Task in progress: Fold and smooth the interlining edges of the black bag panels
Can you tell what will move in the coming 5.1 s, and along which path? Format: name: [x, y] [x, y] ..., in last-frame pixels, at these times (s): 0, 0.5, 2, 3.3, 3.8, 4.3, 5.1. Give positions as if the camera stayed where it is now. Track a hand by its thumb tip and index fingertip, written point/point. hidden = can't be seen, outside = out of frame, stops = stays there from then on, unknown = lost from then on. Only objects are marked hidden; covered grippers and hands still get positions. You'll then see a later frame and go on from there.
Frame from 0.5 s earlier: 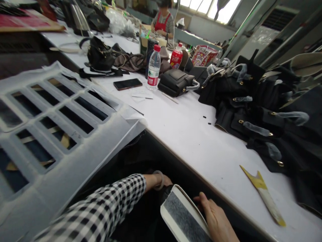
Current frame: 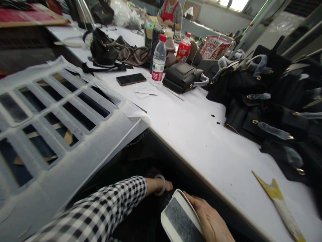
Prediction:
black bag with white-edged grey interlining panel: [182, 223] [178, 221] outside outside [191, 236] outside outside
right hand: [195, 202]/[183, 194] [188, 201]/[179, 190] outside/[209, 228] unknown

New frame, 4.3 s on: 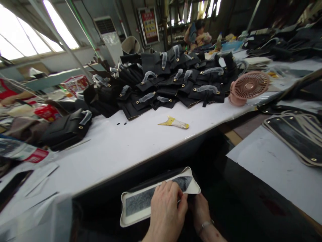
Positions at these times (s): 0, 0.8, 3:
left hand: [180, 194]/[181, 200] [164, 203]/[167, 209] [115, 206]/[126, 194]

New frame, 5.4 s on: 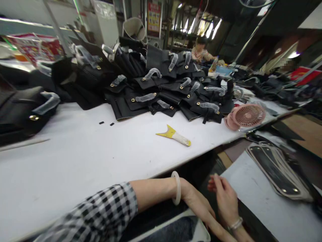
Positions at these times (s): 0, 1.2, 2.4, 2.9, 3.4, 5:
yellow forked scraper with taped handle: [175, 136] outside outside outside outside [202, 192]
black bag with white-edged grey interlining panel: [166, 230] [161, 238] [163, 239] outside outside outside
left hand: outside/[214, 240] outside/[212, 206] [201, 234]/[214, 202] [209, 224]/[211, 190] [200, 210]/[197, 208] [193, 212]/[193, 221]
right hand: [216, 171]/[211, 176] outside outside [193, 232]/outside outside [195, 191]/[198, 198]

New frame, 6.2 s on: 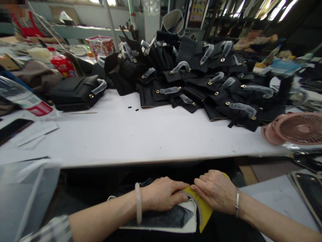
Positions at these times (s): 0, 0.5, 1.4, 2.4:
yellow forked scraper with taped handle: [205, 204] [204, 210] [194, 231] [206, 204]
left hand: [187, 199]/[192, 195] [189, 199]/[186, 202] [191, 201]/[191, 199] [187, 202]/[188, 205]
right hand: [192, 185]/[200, 191] [192, 186]/[200, 193] [196, 210]/[200, 219] [193, 198]/[191, 196]

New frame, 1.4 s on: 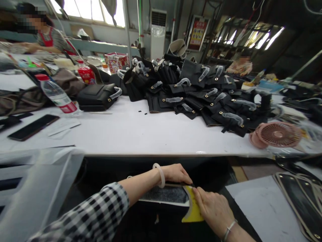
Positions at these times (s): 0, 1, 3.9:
yellow forked scraper with taped handle: [194, 208] [203, 187] [132, 172]
black bag with white-edged grey interlining panel: [161, 195] [158, 195] [150, 190]
left hand: [192, 183]/[192, 184] [189, 183]/[189, 188] [139, 174]/[144, 179]
right hand: [196, 190]/[198, 201] [193, 182]/[192, 184] [121, 171]/[130, 169]

